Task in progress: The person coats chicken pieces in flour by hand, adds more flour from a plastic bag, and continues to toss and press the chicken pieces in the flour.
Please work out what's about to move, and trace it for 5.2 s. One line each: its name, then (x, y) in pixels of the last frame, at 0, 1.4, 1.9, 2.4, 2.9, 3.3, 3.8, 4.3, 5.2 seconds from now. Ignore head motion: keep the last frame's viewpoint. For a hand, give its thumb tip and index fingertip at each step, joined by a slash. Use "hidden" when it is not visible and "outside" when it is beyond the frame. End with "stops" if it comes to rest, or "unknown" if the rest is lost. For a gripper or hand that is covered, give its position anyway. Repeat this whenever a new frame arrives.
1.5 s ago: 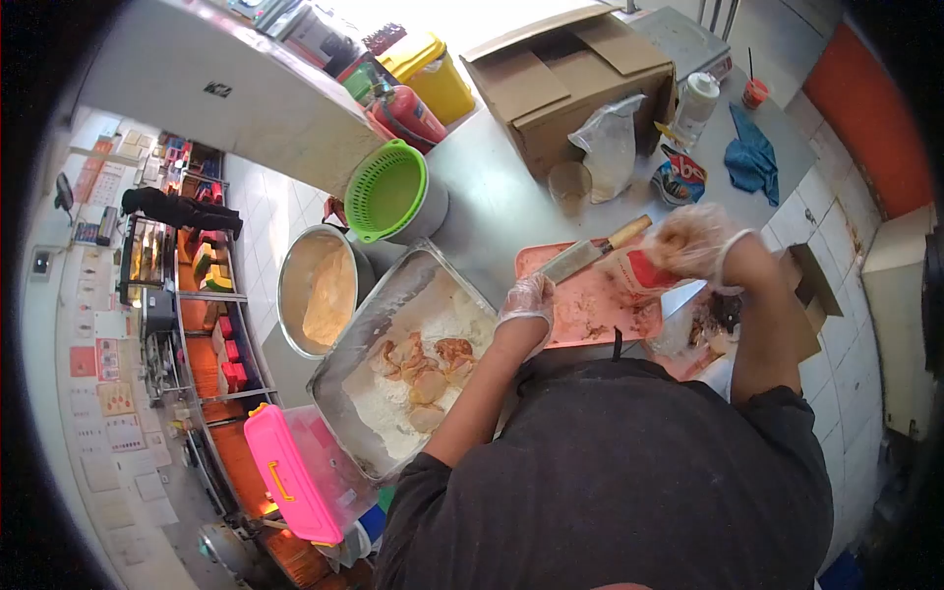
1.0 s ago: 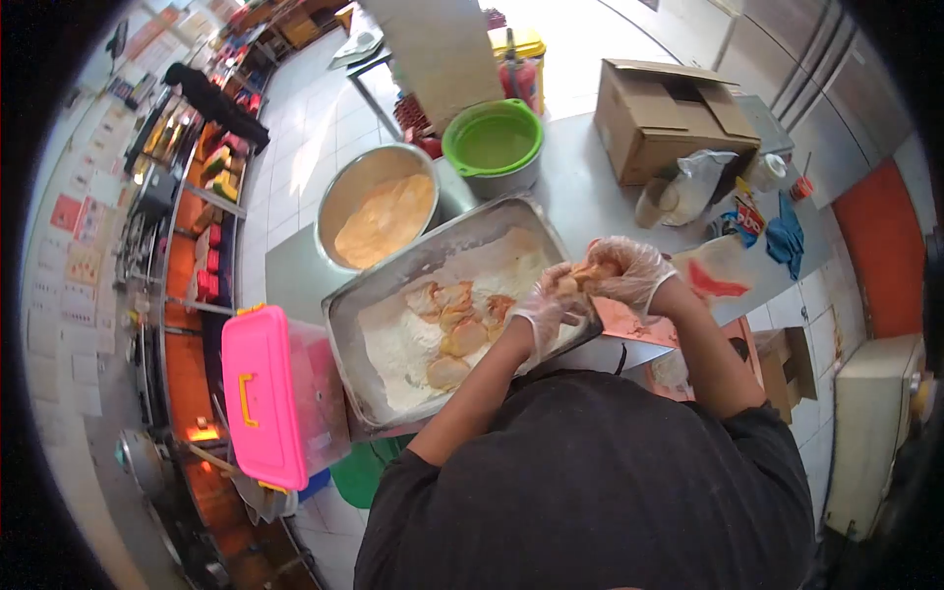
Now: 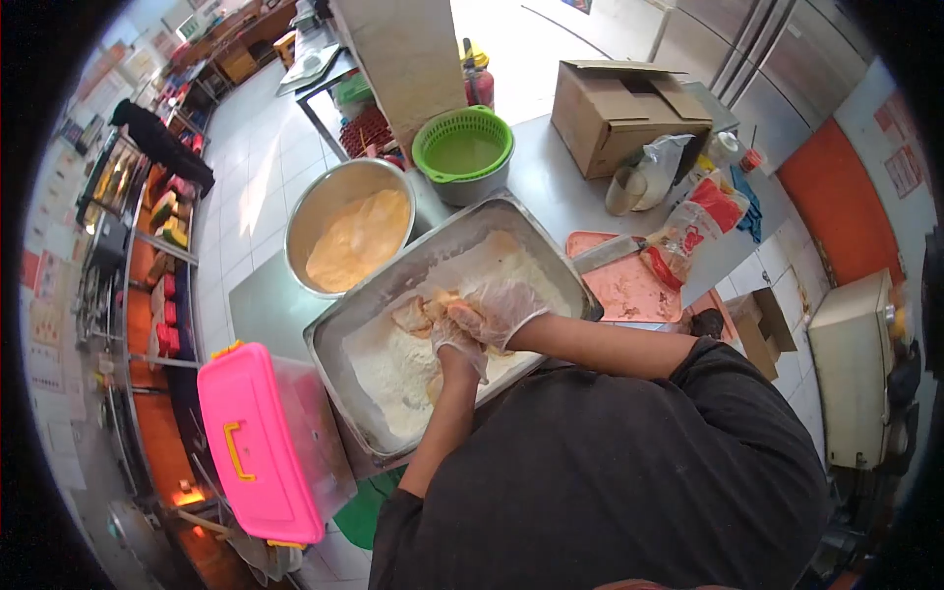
red-printed plastic chicken bag: (693, 229) (698, 210) (538, 234) (476, 291) (489, 290) (582, 266) (683, 228) (656, 251) (682, 234)
raw chicken piece: hidden hidden hidden hidden hidden (639, 259) (774, 223) (675, 192) (503, 288)
left hand: (444, 307)/(454, 299) (456, 306)/(472, 318) (473, 299)/(465, 272) (422, 330)/(413, 308) (437, 308)/(442, 283) (521, 254)/(525, 253) (610, 218)/(610, 225) (653, 239)/(624, 200) (495, 278)/(499, 279)
right hand: (453, 313)/(474, 310) (715, 195)/(711, 192) (606, 187)/(587, 181) (528, 263)/(512, 256) (509, 317)/(507, 307) (627, 262)/(625, 250) (770, 219)/(771, 210) (696, 185)/(693, 176) (496, 267)/(504, 267)

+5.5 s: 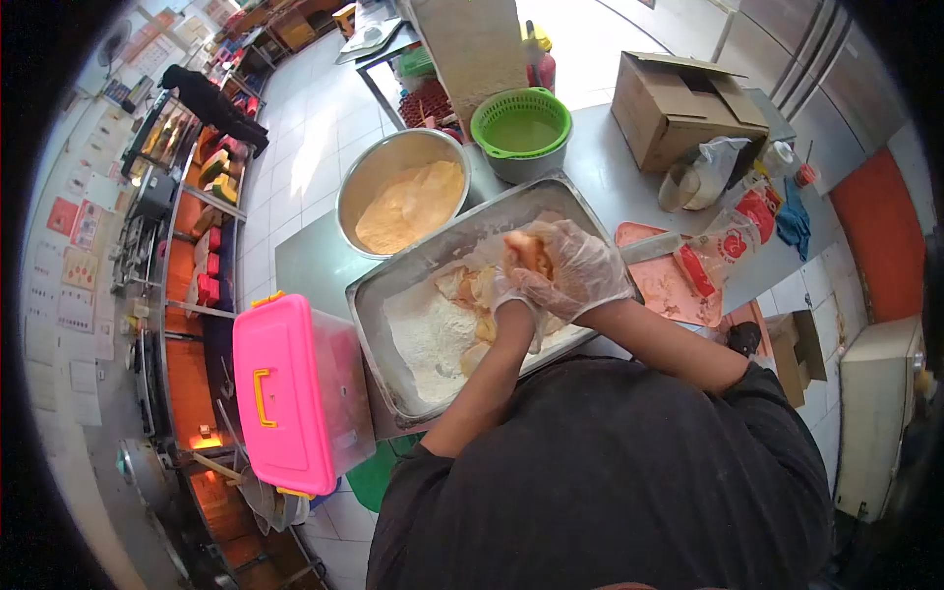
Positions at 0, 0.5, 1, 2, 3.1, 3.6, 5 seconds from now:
red-printed plastic chicken bag: (727, 239) (727, 239) (727, 239) (739, 209) (540, 275) (530, 308) (615, 267)
raw chicken piece: (528, 255) (527, 280) (562, 271) hidden hidden hidden hidden
left hand: (523, 258)/(522, 246) (511, 259)/(543, 259) (522, 253)/(527, 257) (585, 257)/(583, 256) (498, 265)/(502, 257) (459, 301)/(483, 278) (567, 273)/(557, 254)
right hand: (525, 264)/(538, 240) (546, 259)/(550, 276) (573, 279)/(569, 269) (755, 199)/(750, 199) (572, 282)/(568, 276) (577, 331)/(560, 317) (670, 246)/(658, 236)

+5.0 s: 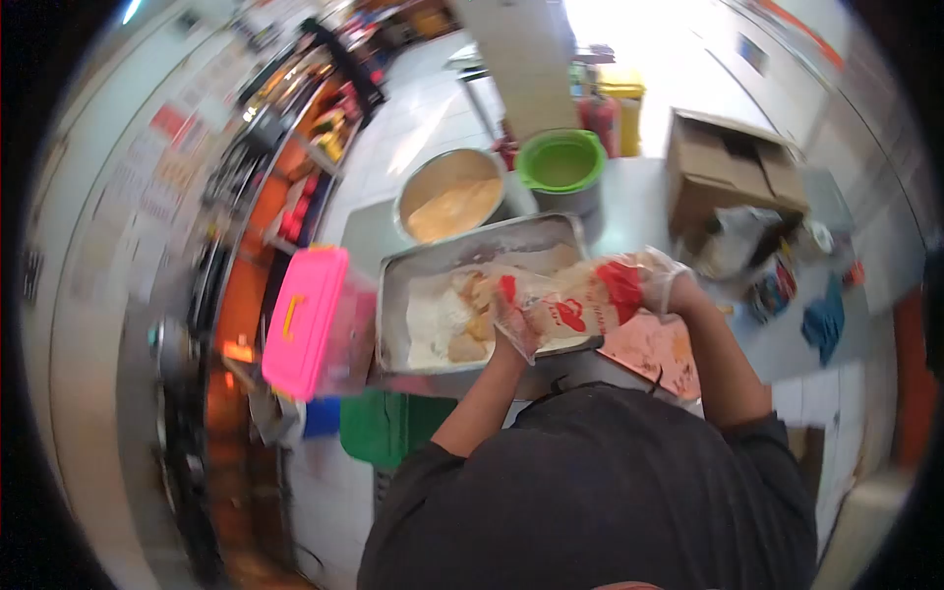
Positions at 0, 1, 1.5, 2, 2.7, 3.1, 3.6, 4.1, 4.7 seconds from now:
red-printed plastic chicken bag: (572, 299) (348, 457) (304, 527) (314, 547) (326, 469) (337, 426) hidden hidden hidden
green trash bin lid: (389, 425) (389, 425) (389, 425) (389, 425) (366, 404) (357, 402) (357, 420) stops
raw chicken piece: hidden (329, 432) (307, 458) (300, 441) (303, 411) (313, 413) (362, 397) (408, 373) (389, 330)
left hand: (513, 288)/(521, 274) (355, 485)/(348, 478) (301, 530)/(302, 532) (321, 545)/(322, 548) (323, 468)/(331, 468) (330, 447)/(332, 452) (335, 405)/(343, 397) (409, 369)/(412, 359) (397, 315)/(410, 319)
right hand: (614, 291)/(611, 280) (326, 437)/(326, 435) (298, 461)/(305, 457) (292, 446)/(297, 446) (299, 417)/(306, 415) (308, 421)/(313, 417) (357, 399)/(364, 390) (394, 369)/(412, 370) (366, 327)/(385, 336)

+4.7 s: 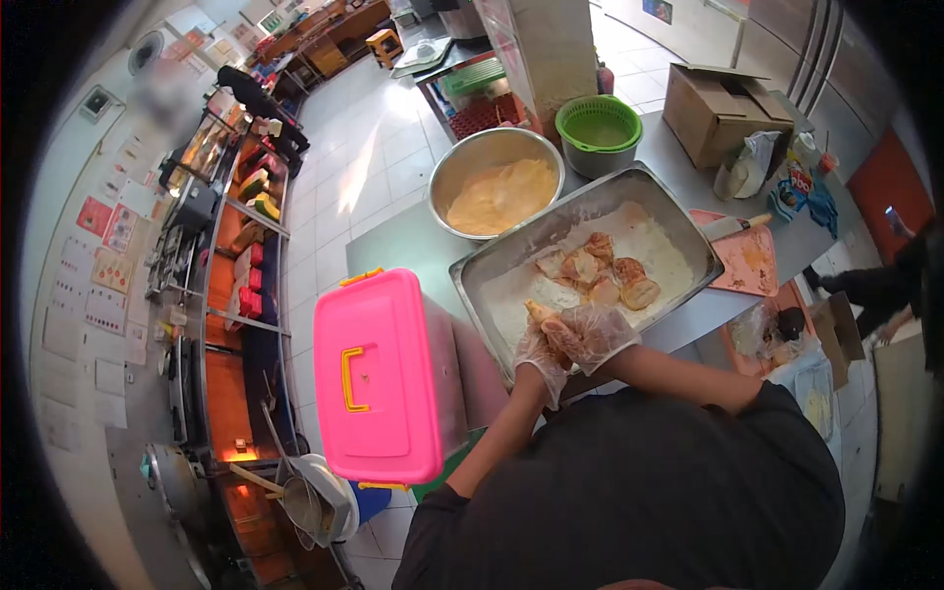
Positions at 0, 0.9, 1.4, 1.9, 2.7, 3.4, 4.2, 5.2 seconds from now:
raw chicken piece: (628, 271) hidden hidden hidden (612, 259) (619, 278) (623, 286) hidden
raw chicken piece: (553, 327) (601, 268) (622, 255) (596, 261) (588, 254) (583, 274) hidden hidden
pile of raw chicken pieces: (599, 280) (599, 280) (599, 280) (599, 280) (593, 286) (593, 300) (610, 283) (613, 264)
left hand: (536, 312)/(557, 310) (569, 274)/(589, 258) (589, 259)/(595, 241) (613, 271)/(599, 260) (558, 286)/(542, 276) (557, 271)/(561, 281) (564, 308)/(569, 327) (583, 231)/(590, 244)
right hand: (551, 328)/(563, 334) (627, 260)/(621, 259) (654, 243)/(639, 252) (623, 257)/(620, 265) (607, 252)/(591, 248) (579, 246)/(572, 254) (643, 267)/(637, 284) (603, 211)/(590, 230)

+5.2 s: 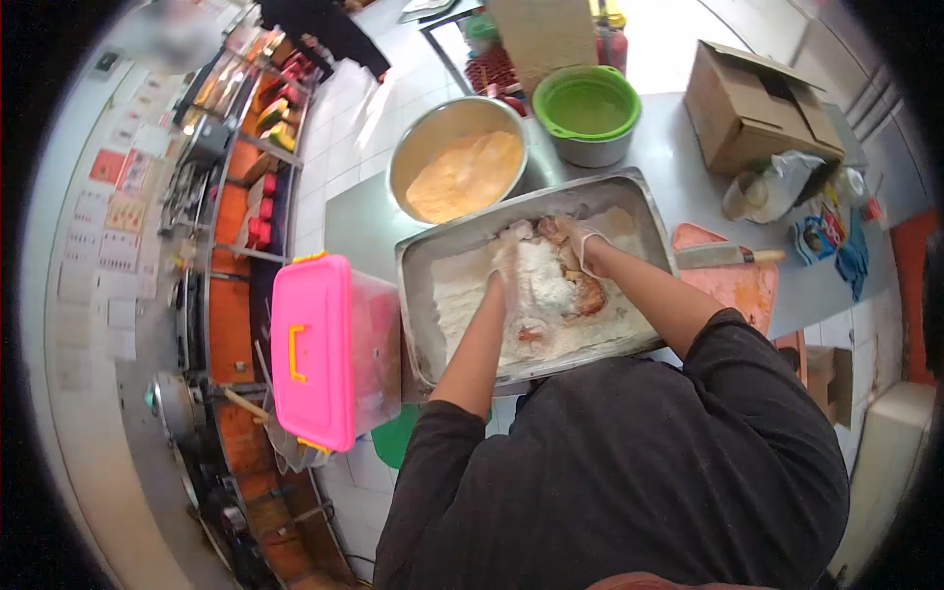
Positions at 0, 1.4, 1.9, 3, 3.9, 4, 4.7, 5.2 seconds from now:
clear plastic flour bag: (782, 186) (782, 186) (782, 186) (792, 175) (816, 196) (790, 198) (595, 214) (649, 200)
pile of raw chicken pieces: (553, 280) (564, 323) stops
left hand: (520, 241)/(537, 250) (511, 263)/(536, 246) (509, 264)/(527, 237) (489, 289)/(499, 270) (536, 288)/(522, 265) (570, 274)/(568, 237) (557, 200)/(554, 169) (579, 242)/(572, 233)
right hand: (560, 213)/(545, 230) (505, 265)/(507, 234) (503, 268)/(506, 235) (777, 159)/(795, 174) (836, 178)/(840, 166) (827, 184)/(830, 168) (632, 205)/(589, 197) (677, 220)/(666, 193)

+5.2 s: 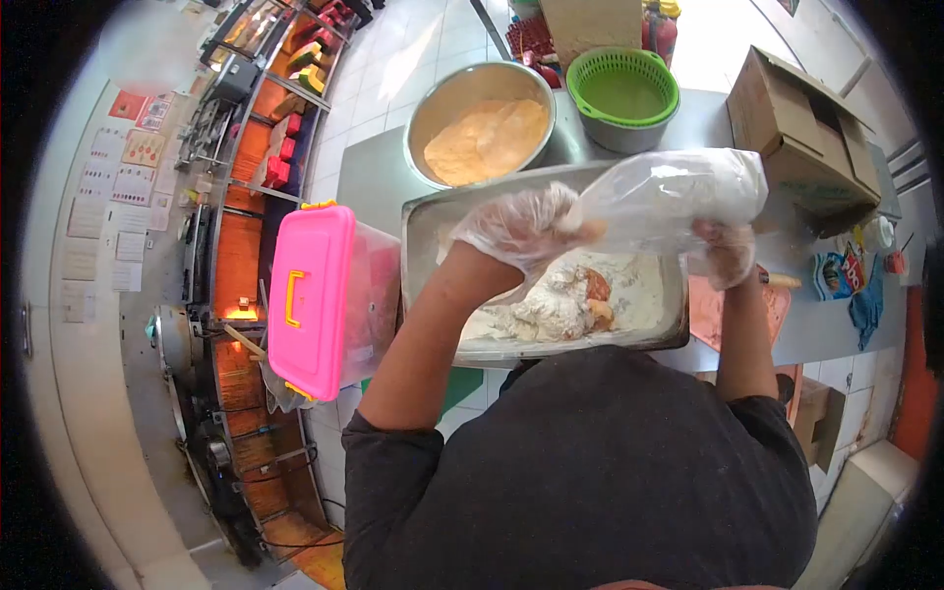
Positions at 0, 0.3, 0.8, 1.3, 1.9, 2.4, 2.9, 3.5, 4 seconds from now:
clear plastic flour bag: (671, 199) (663, 246) (634, 242) (538, 248) (621, 195) (628, 214) (586, 219) (550, 194) (511, 173)
left hand: (583, 234)/(579, 222) (577, 285)/(582, 277) (564, 294)/(564, 289) (492, 279)/(494, 273) (519, 223)/(518, 209) (539, 218)/(536, 211) (516, 236)/(512, 219) (479, 225)/(478, 202) (497, 238)/(492, 237)
right hand: (696, 228)/(690, 195) (689, 273)/(714, 203) (667, 275)/(679, 196) (568, 277)/(572, 211) (661, 219)/(705, 172) (674, 257)/(728, 185) (628, 262)/(665, 190) (590, 242)/(616, 161) (519, 238)/(530, 121)

